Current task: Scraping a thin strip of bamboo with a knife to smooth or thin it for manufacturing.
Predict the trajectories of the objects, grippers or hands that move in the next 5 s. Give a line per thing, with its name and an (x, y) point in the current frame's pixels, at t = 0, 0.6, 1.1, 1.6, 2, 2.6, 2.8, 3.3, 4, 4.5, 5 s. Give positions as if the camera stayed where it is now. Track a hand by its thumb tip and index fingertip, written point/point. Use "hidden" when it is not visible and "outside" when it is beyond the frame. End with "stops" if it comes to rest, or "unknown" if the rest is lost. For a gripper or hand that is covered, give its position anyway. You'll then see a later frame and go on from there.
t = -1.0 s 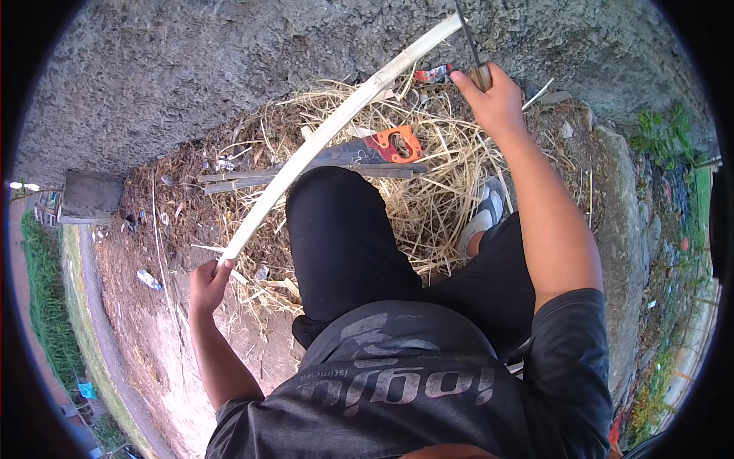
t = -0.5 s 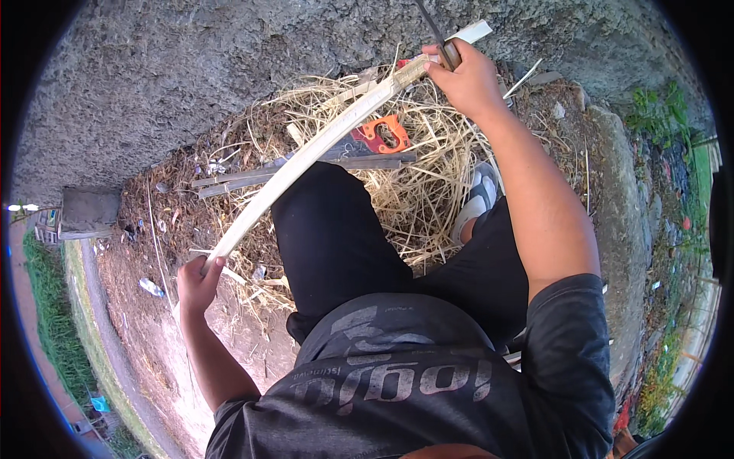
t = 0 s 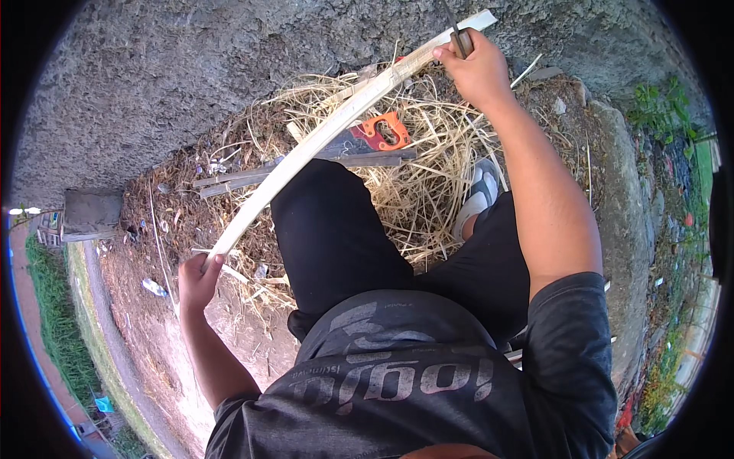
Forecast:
long pale bamboo strip: (320, 138) (301, 138) (301, 136) (317, 141) (256, 132) (279, 144) (279, 148) (274, 161) (270, 155) stops
knife with wooden handle: (454, 25) (534, 24) (501, 16) (499, 19) (540, 38) (486, 48) (410, 47) (402, 84) (374, 105) (396, 102) (396, 102)
left hand: (221, 251)/(210, 269) (214, 260)/(209, 278) (218, 265)/(214, 283) (219, 262)/(214, 280) (200, 270)/(201, 290) (223, 240)/(216, 263) (230, 213)/(221, 238) (232, 193)/(215, 218) (235, 181)/(212, 207) (233, 178)/(208, 197) (227, 185)/(209, 191)
right hand: (435, 47)/(450, 48) (505, 26)/(517, 37) (465, 35)/(485, 42) (464, 36)/(484, 43) (508, 34)/(521, 43) (462, 45)/(479, 62) (435, 69)/(458, 85) (416, 93)/(435, 110) (394, 138)/(403, 149) (410, 132)/(416, 149) (409, 132)/(416, 148)

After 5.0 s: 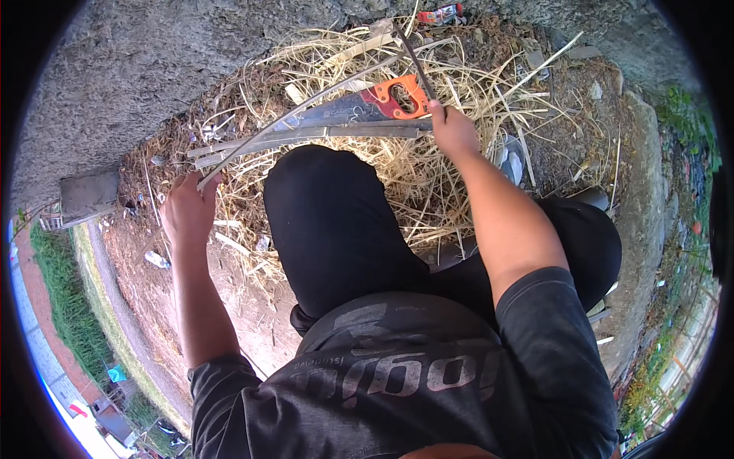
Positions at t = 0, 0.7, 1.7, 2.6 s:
long pale bamboo strip: (262, 132) (261, 132) (233, 166) (248, 175)
knife with wooden handle: (417, 65) (390, 94) (406, 69) (412, 77)
left hand: (216, 172)/(198, 179) (203, 181)/(189, 196) (180, 221)/(168, 234) (199, 228)/(187, 242)
right hand: (431, 102)/(437, 119) (393, 104)/(402, 120) (422, 97)/(426, 112) (422, 108)/(430, 121)

